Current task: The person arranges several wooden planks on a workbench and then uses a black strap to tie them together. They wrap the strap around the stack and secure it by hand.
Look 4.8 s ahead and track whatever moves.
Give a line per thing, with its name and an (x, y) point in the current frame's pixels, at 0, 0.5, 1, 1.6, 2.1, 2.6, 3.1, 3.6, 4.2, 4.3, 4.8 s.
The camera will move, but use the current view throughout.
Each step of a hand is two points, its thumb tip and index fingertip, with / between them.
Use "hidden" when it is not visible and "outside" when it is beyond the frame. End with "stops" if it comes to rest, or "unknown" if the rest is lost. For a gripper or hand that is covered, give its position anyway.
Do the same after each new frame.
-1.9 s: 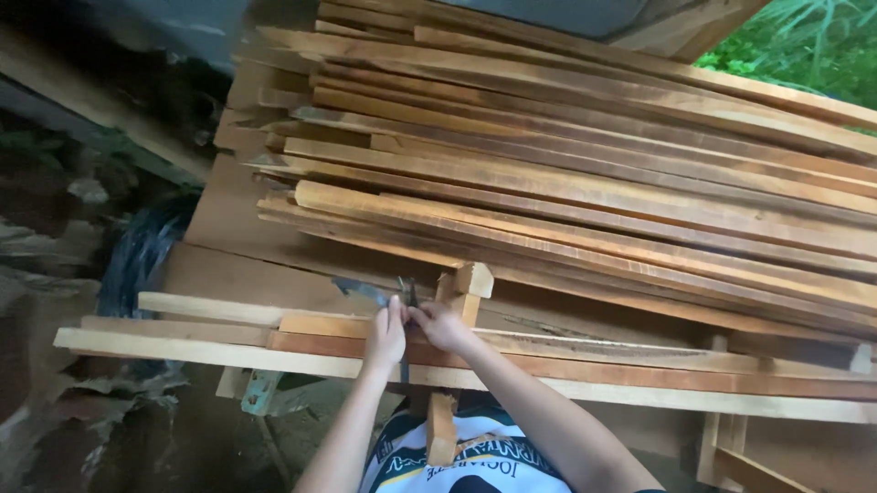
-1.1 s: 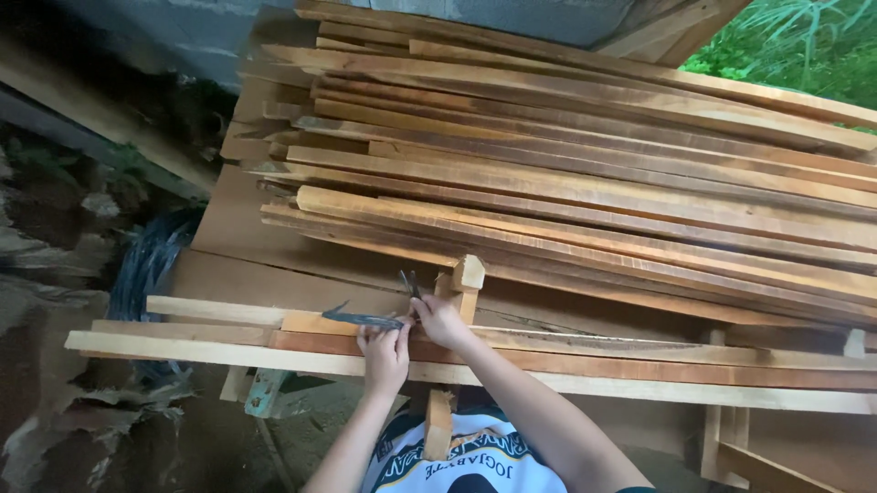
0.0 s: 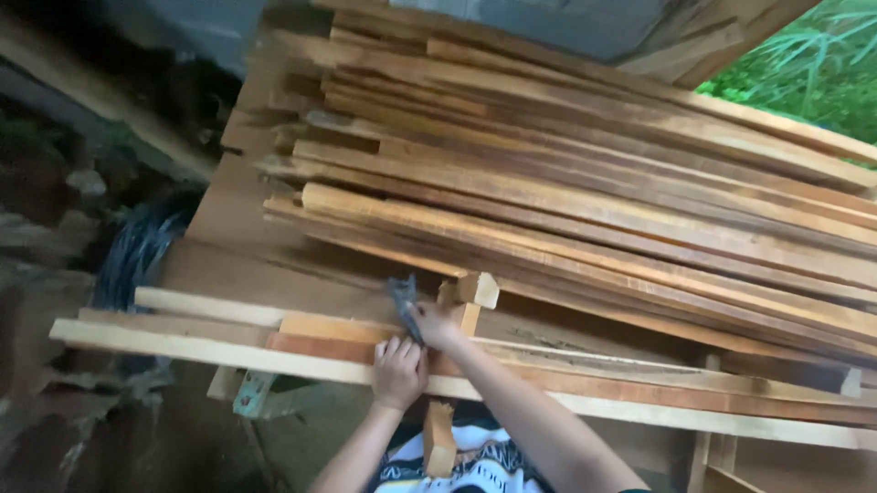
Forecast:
black plastic strap: (415, 334) (419, 334) (418, 335) (405, 337) (408, 335) (407, 335) (415, 337) (415, 336) (408, 315) (406, 324) (416, 340)
left hand: (424, 350)/(421, 349) (428, 346)/(418, 360) (425, 347)/(419, 361) (412, 345)/(410, 346) (418, 348)/(417, 349) (417, 343)/(418, 351) (423, 343)/(416, 360) (425, 342)/(417, 357) (407, 310)/(414, 332) (408, 328)/(415, 349) (428, 349)/(426, 369)
right hand: (410, 307)/(412, 325) (418, 323)/(412, 323) (416, 317)/(411, 324) (414, 304)/(411, 313) (405, 311)/(400, 312) (409, 301)/(403, 313) (412, 322)/(411, 317) (412, 312)/(410, 318) stops

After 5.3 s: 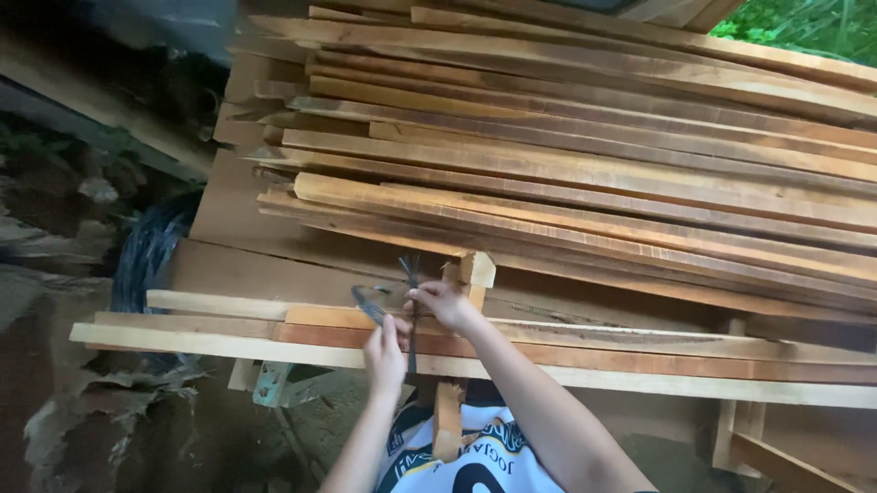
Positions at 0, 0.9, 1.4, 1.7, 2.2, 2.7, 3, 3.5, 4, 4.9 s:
left hand: (388, 319)/(408, 335) (407, 324)/(412, 314) (424, 326)/(417, 321) (423, 323)/(414, 316) (409, 321)/(406, 321) (406, 326)/(405, 324) (413, 324)/(412, 320) (410, 323)/(409, 318) (406, 322)/(408, 317) (401, 317)/(401, 322)
right hand: (405, 294)/(406, 296) (415, 310)/(416, 322) (417, 313)/(416, 318) (420, 315)/(420, 323) (416, 321)/(412, 314) (420, 320)/(418, 321) (423, 323)/(416, 318) (425, 320)/(415, 315) (432, 323)/(426, 312) (423, 330)/(419, 327)

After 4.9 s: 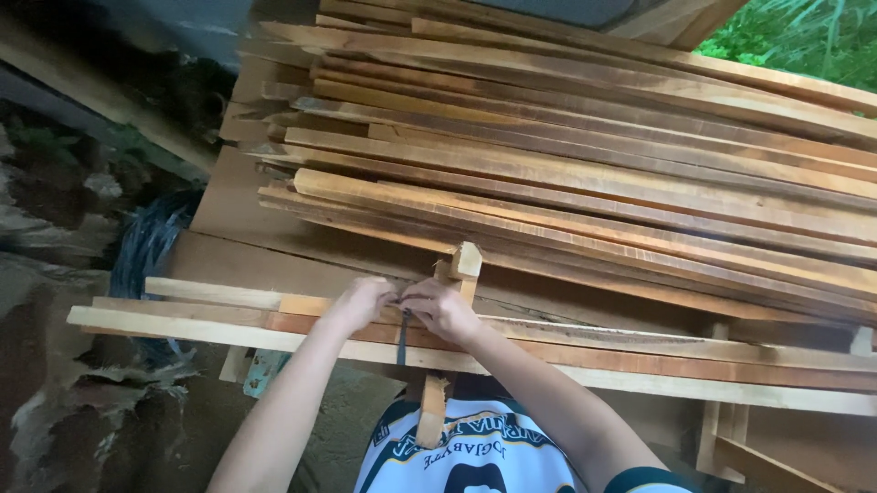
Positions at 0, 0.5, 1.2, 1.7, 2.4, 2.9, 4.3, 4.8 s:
black plastic strap: (404, 312) (406, 309) (405, 313) (405, 311) (403, 312) (406, 310) (402, 289) (405, 292)
left hand: (390, 299)/(389, 304) (376, 290)/(380, 289) (386, 282)/(377, 290) (401, 290)/(390, 297) (393, 269)/(397, 291) (389, 266)/(399, 287) (407, 290)/(401, 289) (407, 289)/(404, 287)
right hand: (409, 309)/(406, 307) (432, 314)/(420, 308) (411, 325)/(421, 316) (410, 323)/(413, 316) (409, 318)/(412, 317) (424, 322)/(425, 329) (404, 263)/(398, 275) (403, 256)/(398, 266)

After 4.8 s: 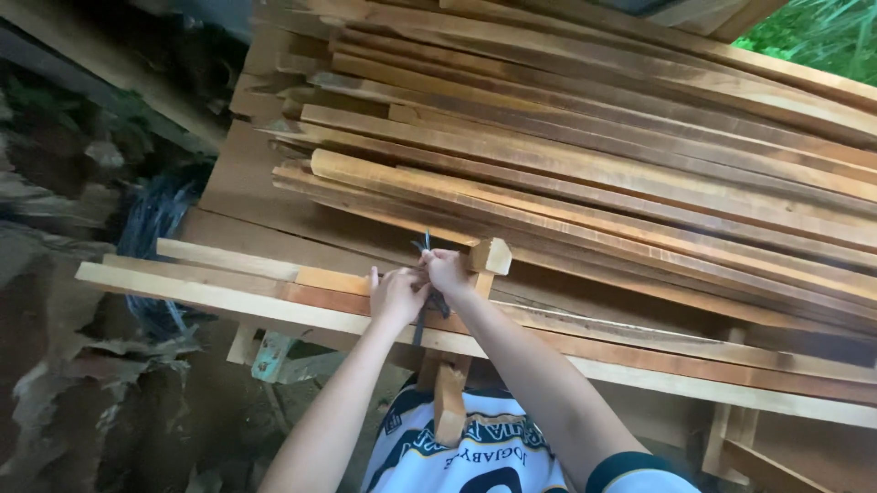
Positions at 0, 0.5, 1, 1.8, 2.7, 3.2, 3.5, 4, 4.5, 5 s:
left hand: (430, 288)/(426, 286) (422, 286)/(421, 287) (442, 366)/(421, 293) (426, 292)/(431, 282) (421, 296)/(418, 296) (426, 290)/(425, 286) (431, 294)/(429, 291) (393, 332)/(363, 355) (406, 324)/(396, 333) (403, 317)/(409, 327)
right hand: (424, 252)/(419, 264) (418, 257)/(415, 263) (418, 262)/(414, 278) (432, 245)/(425, 254) (427, 253)/(421, 261) (432, 300)/(434, 290) (426, 286)/(432, 280) (431, 305)/(450, 306) (431, 367)/(449, 297) (441, 378)/(454, 305)

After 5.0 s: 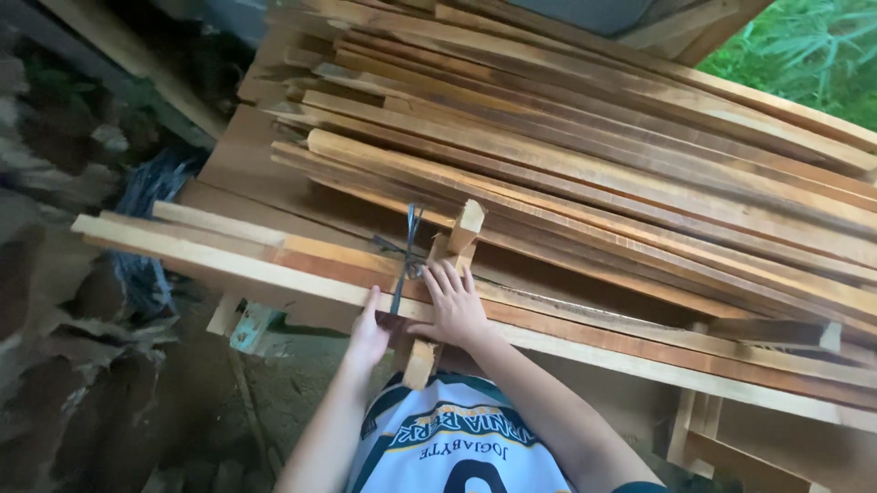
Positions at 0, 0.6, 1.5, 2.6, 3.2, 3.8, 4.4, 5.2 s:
black plastic strap: hidden hidden hidden hidden hidden hidden (236, 158) (412, 295)
bundle of long wooden planks: (521, 318) (523, 319) (492, 325) (470, 294) (346, 247) (495, 288) (495, 288) (503, 331)
left hand: (377, 283)/(383, 299) (398, 321)/(375, 282) (320, 304)/(315, 266) (310, 283)/(305, 253) (102, 204)/(105, 198) (129, 185)/(145, 185) (144, 201)/(152, 195) (319, 302)/(299, 251)
right hand: (408, 336)/(425, 269) (433, 335)/(441, 269) (412, 288)/(431, 259) (310, 257)/(338, 229) (159, 177)/(169, 169) (174, 177)/(187, 167) (230, 120)/(223, 112) (413, 271)/(415, 270)

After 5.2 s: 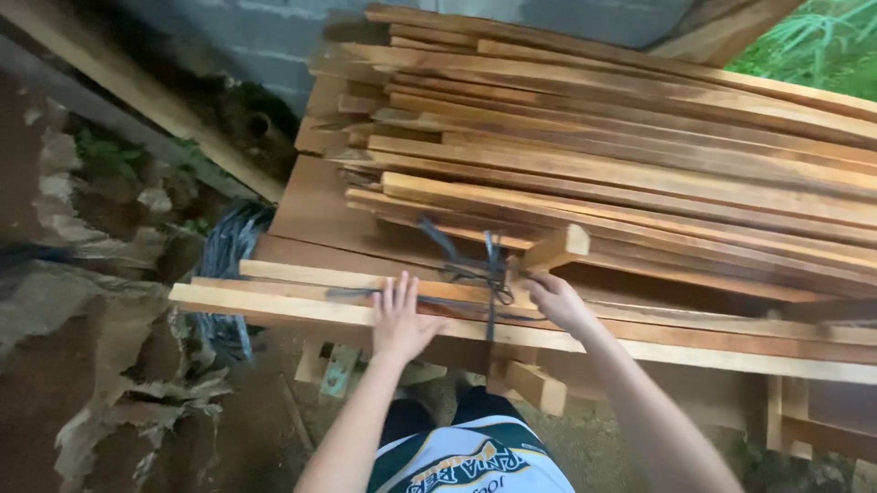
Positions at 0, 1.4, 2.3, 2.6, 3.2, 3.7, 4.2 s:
black plastic strap: (528, 308) (780, 356) (829, 396) (818, 396) (826, 404) (842, 404) (851, 412)
bundle of long wooden planks: (610, 333) (566, 320) (599, 348) (594, 349) (592, 354) (581, 354) (590, 349)
left hand: (443, 325)/(415, 278) (771, 358)/(734, 306) (752, 406)/(754, 346) (768, 419)/(764, 351) (768, 420)/(767, 356) (808, 404)/(758, 358) (772, 417)/(776, 355)
right hand: (527, 284)/(524, 284) (773, 367)/(757, 386) (819, 385)/(791, 399) (811, 388)/(779, 407) (818, 391)/(768, 398) (818, 389)/(771, 398) (812, 387)/(759, 391)

